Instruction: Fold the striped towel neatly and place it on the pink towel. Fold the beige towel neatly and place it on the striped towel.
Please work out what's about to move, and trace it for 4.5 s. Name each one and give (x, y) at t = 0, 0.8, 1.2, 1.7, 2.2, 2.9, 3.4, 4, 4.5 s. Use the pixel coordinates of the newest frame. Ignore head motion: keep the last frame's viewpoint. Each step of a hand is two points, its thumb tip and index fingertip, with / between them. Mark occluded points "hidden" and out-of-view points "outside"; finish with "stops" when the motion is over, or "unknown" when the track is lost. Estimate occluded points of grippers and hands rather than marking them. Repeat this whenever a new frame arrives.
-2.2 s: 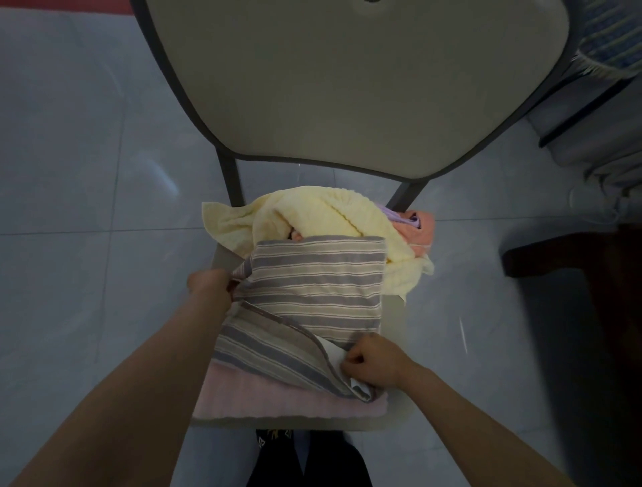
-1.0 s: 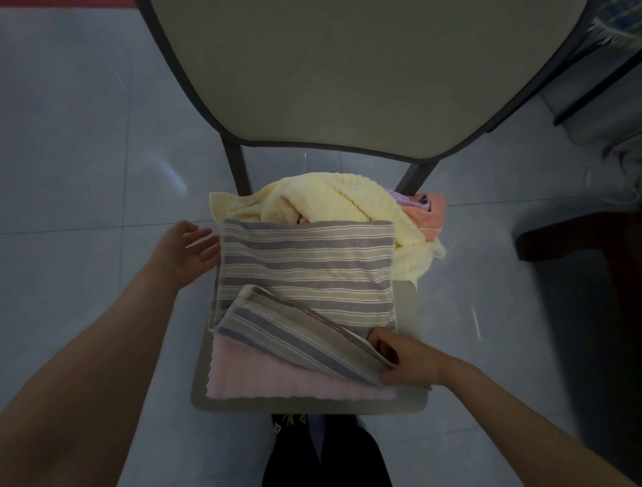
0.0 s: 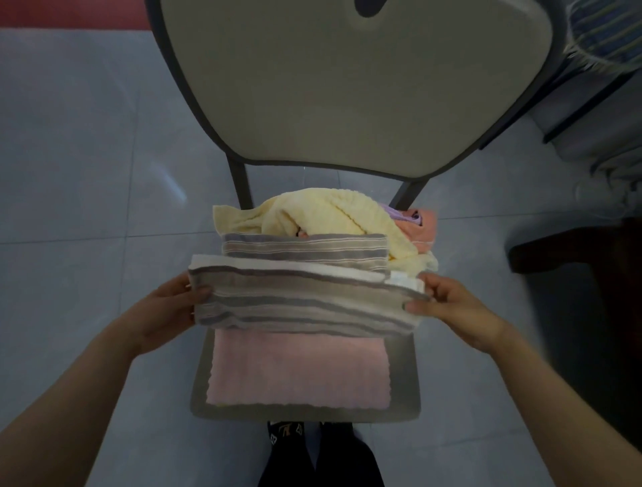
grey striped towel: (306, 291) (302, 282) (302, 277) (306, 276) (302, 360) (306, 355) (213, 337) stops
beige pale yellow towel: (326, 213) (326, 213) (326, 213) (326, 213) (326, 213) (326, 213) (329, 218) (319, 301) (327, 299)
left hand: (215, 298)/(228, 276) (241, 269)/(222, 259) (234, 243)/(226, 239) (216, 237)/(207, 237) (213, 328)/(208, 327) (283, 297)/(275, 264) (295, 256)/(298, 254) (315, 264)/(337, 265) (316, 257)/(315, 248)
right hand: (403, 312)/(403, 300) (365, 275)/(384, 267) (376, 263)/(382, 257) (388, 275)/(394, 268) (382, 339)/(392, 340) (347, 264)/(362, 248) (345, 262)/(356, 247) (335, 333)/(343, 340) (336, 250)/(342, 259)

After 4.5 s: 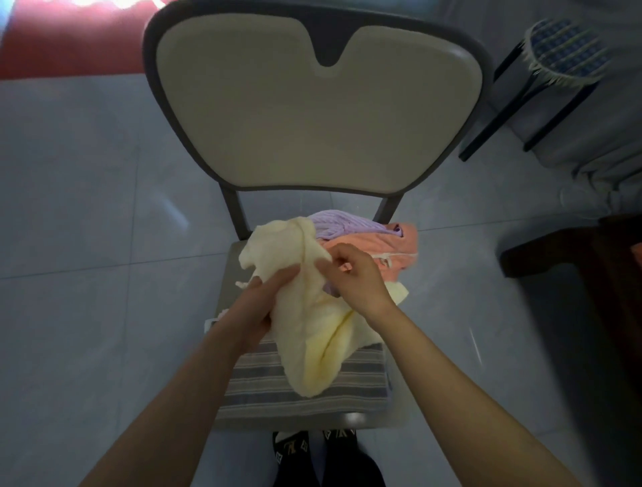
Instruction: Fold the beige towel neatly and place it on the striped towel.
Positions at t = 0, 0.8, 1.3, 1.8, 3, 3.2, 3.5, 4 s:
beige pale yellow towel: (311, 306) (281, 200) (301, 365) (299, 356) (301, 350) (300, 350) (302, 353) (298, 346)
left hand: (299, 269)/(299, 261) (170, 199)/(210, 166) (232, 423)/(229, 417) (241, 307)/(247, 289) (263, 279)/(252, 279) (263, 273)/(258, 281) (275, 305)/(264, 305) (256, 283)/(271, 283)
right hand: (317, 261)/(324, 269) (490, 200)/(480, 192) (383, 410)/(406, 423) (345, 293)/(340, 282) (365, 297)/(366, 286) (367, 289)/(370, 289) (372, 288)/(375, 281) (367, 295)/(362, 285)

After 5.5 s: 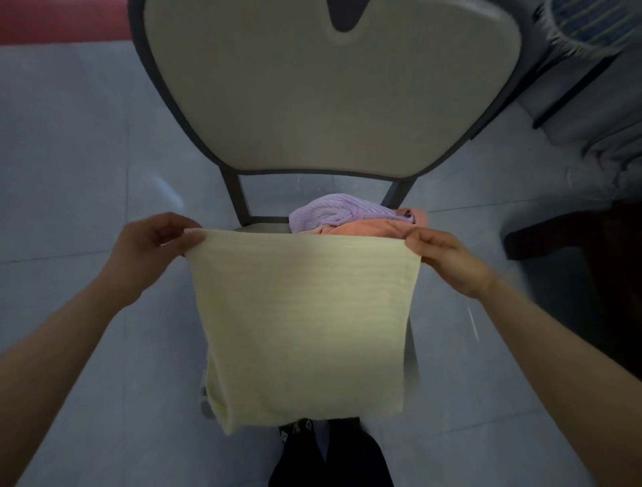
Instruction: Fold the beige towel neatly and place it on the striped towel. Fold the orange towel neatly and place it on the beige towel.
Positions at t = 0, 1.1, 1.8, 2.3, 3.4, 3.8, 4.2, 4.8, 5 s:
beige pale yellow towel: (306, 326) (335, 379) (325, 345) (313, 370) (311, 356) (333, 357) stops
orange towel with white trim: (366, 228) (366, 228) (366, 228) (366, 228) (366, 228) (350, 250) (375, 256) (365, 253) (350, 254)
left hand: (200, 234)/(204, 232) (246, 328)/(242, 325) (263, 305)/(239, 309) (223, 321)/(215, 323) (287, 336)/(283, 274) (327, 267)/(311, 224) (348, 262)/(344, 226) (348, 265)/(331, 258) (320, 236)/(308, 251)
right hand: (405, 244)/(402, 254) (417, 311)/(424, 317) (387, 298)/(389, 309) (384, 302)/(386, 292) (340, 336)/(348, 281) (391, 257)/(382, 229) (419, 237)/(410, 225) (363, 264)/(354, 286) (371, 248)/(363, 248)

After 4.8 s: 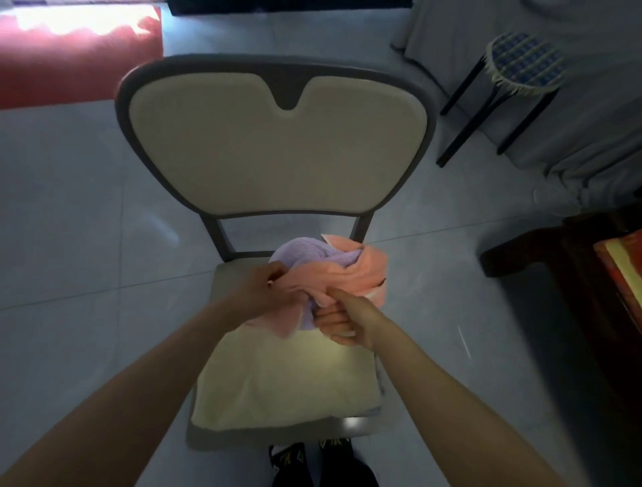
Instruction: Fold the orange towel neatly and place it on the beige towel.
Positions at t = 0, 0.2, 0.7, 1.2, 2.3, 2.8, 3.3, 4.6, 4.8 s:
orange towel with white trim: (326, 281) (311, 282) (366, 234) (308, 242) (295, 353) (291, 355) (294, 359) (304, 354) (304, 351)
left hand: (308, 293)/(294, 288) (284, 269)/(274, 282) (329, 286)/(317, 284) (218, 173)/(263, 191) (244, 273)/(230, 272) (241, 284)/(246, 302) (280, 277)/(274, 284) (306, 310)/(319, 296) (270, 276)/(262, 272)
right hand: (326, 291)/(319, 311) (328, 277)/(320, 277) (434, 183)/(384, 165) (382, 198)/(367, 197) (341, 265)/(352, 283) (348, 306)/(340, 301) (354, 307)/(359, 308) (386, 294)/(380, 283) (386, 281)/(386, 277)

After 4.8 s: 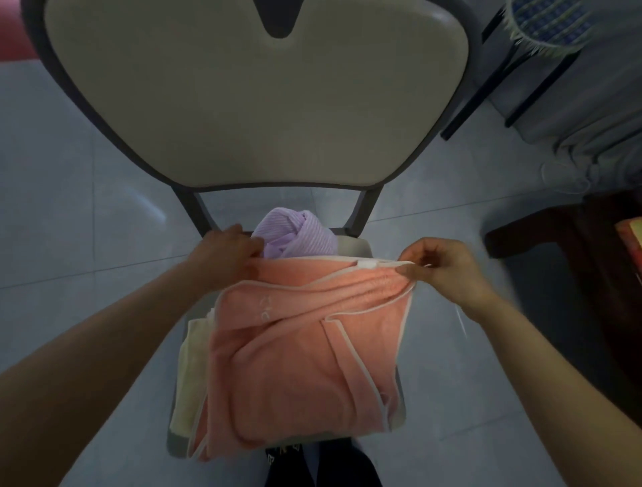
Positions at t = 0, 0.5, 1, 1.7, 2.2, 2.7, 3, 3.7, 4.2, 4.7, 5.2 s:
orange towel with white trim: (303, 351) (300, 352) (300, 349) (272, 282) hidden (300, 370) (301, 326) (301, 314) (286, 332) (287, 379) (286, 373)
left hand: (261, 263)/(251, 258) (246, 292)/(240, 282) (271, 267)/(267, 264) (85, 221)/(76, 204) outside (187, 461)/(202, 445) (208, 293)/(215, 290) (245, 269)/(233, 267) (178, 306)/(172, 311) (198, 340)/(183, 327) (259, 391)/(249, 355)
right hand: (399, 269)/(401, 265) (396, 280)/(398, 279) (395, 283)/(396, 269) (459, 213)/(456, 204) outside (434, 404)/(421, 388) (391, 280)/(392, 281) (369, 282)/(372, 281) (391, 299)/(389, 283) (364, 329)/(372, 323) (331, 352)/(335, 314)

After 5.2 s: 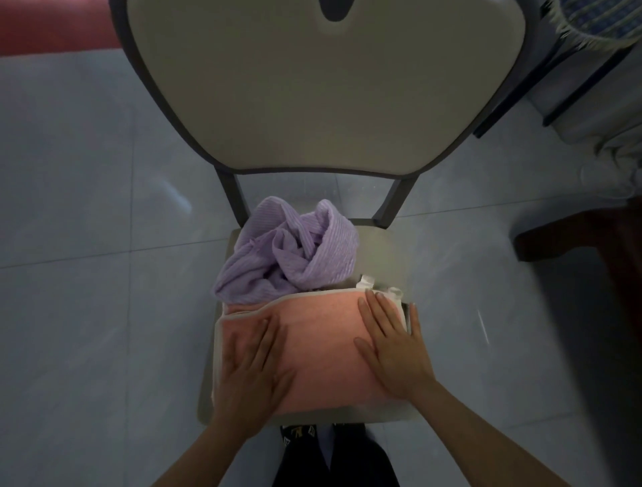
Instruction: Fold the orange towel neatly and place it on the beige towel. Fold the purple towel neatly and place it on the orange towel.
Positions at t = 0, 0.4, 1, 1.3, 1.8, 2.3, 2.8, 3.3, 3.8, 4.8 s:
purple ribbed towel: (291, 249) (291, 249) (292, 223) (286, 235) (313, 225) (307, 220) outside (321, 310) (311, 331) (294, 309)
left hand: (288, 368)/(278, 334) (282, 296)/(283, 255) (265, 182)/(264, 187) (268, 225)/(261, 230) (330, 293)/(322, 270) (327, 201)/(308, 212) (215, 43)/(232, 41) (189, 339)/(208, 336) (252, 252)/(245, 251) (241, 244)/(242, 229)
right hand: (358, 337)/(363, 301) (360, 322)/(364, 288) (342, 235)/(337, 248) (306, 202)/(293, 209) (335, 206)/(332, 170) (336, 207)/(341, 243) (463, 79)/(455, 90) (457, 343)/(473, 356) (363, 258)/(379, 265) (347, 246)/(352, 257)

